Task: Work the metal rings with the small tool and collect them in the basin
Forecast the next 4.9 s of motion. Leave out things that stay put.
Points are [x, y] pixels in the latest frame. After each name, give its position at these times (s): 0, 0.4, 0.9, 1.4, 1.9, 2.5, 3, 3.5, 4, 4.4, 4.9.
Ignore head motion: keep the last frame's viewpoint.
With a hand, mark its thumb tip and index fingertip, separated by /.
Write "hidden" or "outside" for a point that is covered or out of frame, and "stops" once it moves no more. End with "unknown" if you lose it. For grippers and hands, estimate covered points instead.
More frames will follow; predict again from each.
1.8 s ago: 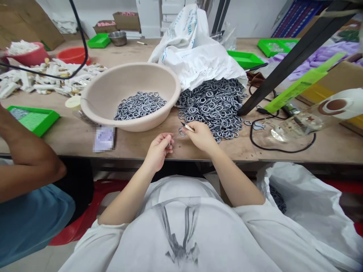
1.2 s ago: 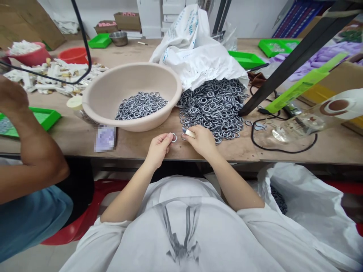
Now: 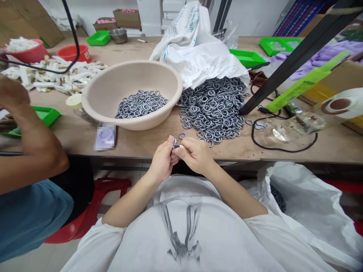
small white-handled blade: [178, 147] [179, 147] [185, 134] [187, 136] [181, 144] [185, 132] [189, 127] [197, 124] [195, 134] [191, 140] [184, 139]
dark metal ring: [182, 136] [182, 136] [182, 137] [178, 142] [173, 145] [180, 153] [176, 146] hidden hidden hidden hidden
dark metal ring: hidden hidden hidden hidden hidden hidden [194, 148] [194, 148] [182, 136] [179, 139] [176, 140]
left hand: [175, 135]/[172, 151] [176, 137]/[173, 154] [174, 141]/[173, 156] [179, 139]/[177, 145] [174, 137]/[172, 151] [181, 145]/[177, 161] [180, 143]/[183, 145] [153, 93]/[152, 90] [181, 133]/[185, 129] [182, 133]/[179, 141] [177, 128]/[177, 148]
right hand: [176, 147]/[186, 155] [175, 144]/[190, 153] [178, 137]/[182, 141] [177, 134]/[181, 143] [178, 145]/[183, 153] [184, 133]/[192, 145] [185, 129]/[188, 128] [188, 125]/[190, 129] [186, 132]/[186, 137] [181, 141]/[180, 134] [184, 138]/[184, 145]

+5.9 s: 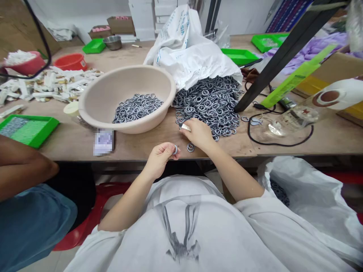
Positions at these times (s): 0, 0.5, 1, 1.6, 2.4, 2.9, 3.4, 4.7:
small white-handled blade: [185, 127] [179, 138] [181, 139] [176, 147] [177, 121] [185, 129] [180, 135] [177, 123]
dark metal ring: [191, 147] [167, 138] [171, 142] [170, 143] [164, 141] hidden hidden hidden
dark metal ring: hidden hidden hidden hidden [190, 147] [175, 133] [170, 138] [161, 135]
left hand: [176, 145]/[177, 153] [163, 133]/[165, 139] [172, 138]/[173, 143] [173, 138]/[171, 145] [167, 139]/[167, 135] [171, 127]/[174, 135] [171, 131]/[173, 140] [165, 139]/[165, 136]
right hand: [180, 130]/[182, 130] [171, 137]/[173, 142] [171, 142]/[169, 138] [175, 150]/[180, 155] [180, 121]/[180, 121] [175, 123]/[178, 129] [169, 136]/[168, 134] [174, 127]/[177, 125]

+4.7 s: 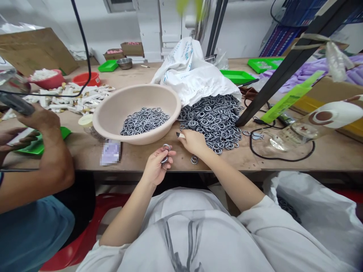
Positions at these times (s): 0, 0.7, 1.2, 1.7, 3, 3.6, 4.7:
small white-handled blade: [181, 135] [189, 155] [192, 144] [179, 156] [197, 150] [190, 156] [196, 150]
dark metal ring: [195, 159] [178, 150] [180, 155] [177, 152] hidden hidden hidden
dark metal ring: hidden hidden hidden hidden [184, 151] [184, 153] [175, 157]
left hand: [171, 151]/[171, 148] [182, 145]/[178, 154] [183, 149]/[182, 160] [179, 148]/[175, 158] [186, 149]/[184, 154] [181, 150]/[186, 159] [178, 151]/[179, 149]
right hand: [178, 139]/[182, 137] [178, 153]/[178, 155] [188, 142]/[180, 150] [176, 158]/[187, 165] [186, 147]/[186, 148] [181, 158]/[178, 153] [192, 154]/[194, 153]

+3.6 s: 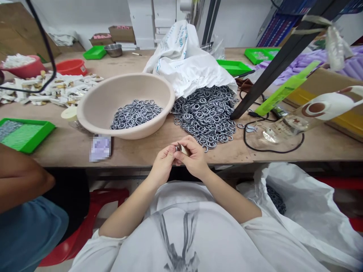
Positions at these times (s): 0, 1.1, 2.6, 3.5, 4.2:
small white-handled blade: [183, 150] [191, 144] [194, 138] [189, 140] [189, 149]
dark metal ring: [178, 147] [169, 151] hidden hidden hidden
left hand: [174, 144]/[180, 153] [171, 145]/[172, 144] [175, 150]/[175, 151] [179, 145]/[178, 150] [180, 147]/[178, 157]
right hand: [173, 152]/[172, 147] [186, 148]/[189, 146] [192, 141]/[195, 139] [183, 141]/[183, 145] [178, 147]/[176, 145]

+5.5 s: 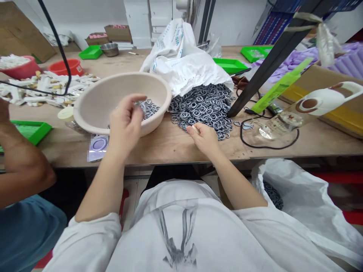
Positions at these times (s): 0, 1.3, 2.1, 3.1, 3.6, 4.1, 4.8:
small white-handled blade: [195, 129] [182, 141] [183, 138] [179, 119] [195, 131] [189, 137] [180, 145]
dark metal ring: hidden [175, 143] [180, 157] hidden hidden hidden hidden
dark metal ring: hidden hidden hidden [174, 122] [174, 141] [176, 139] [173, 145]
right hand: [186, 126]/[192, 135] [171, 145]/[172, 139] [178, 141]/[189, 149] [174, 122]/[176, 127] [189, 128]/[186, 123] unknown

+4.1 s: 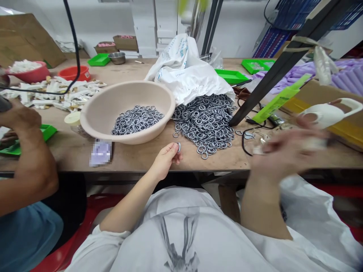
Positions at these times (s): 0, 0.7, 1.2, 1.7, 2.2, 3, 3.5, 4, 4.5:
small white-handled blade: [192, 145] [183, 154] [177, 155] [174, 136] [180, 147] [172, 156] [175, 129] [176, 146] [170, 155]
dark metal ring: [179, 147] [176, 153] [176, 151] [166, 157] hidden hidden hidden hidden hidden
left hand: [181, 144]/[179, 153] [178, 146]/[175, 158] [178, 148]/[173, 159] [169, 152]/[170, 150] [176, 148]/[175, 160] [171, 146]/[168, 160] [170, 151]/[172, 155] [169, 145]/[170, 154] [167, 147]/[167, 159]

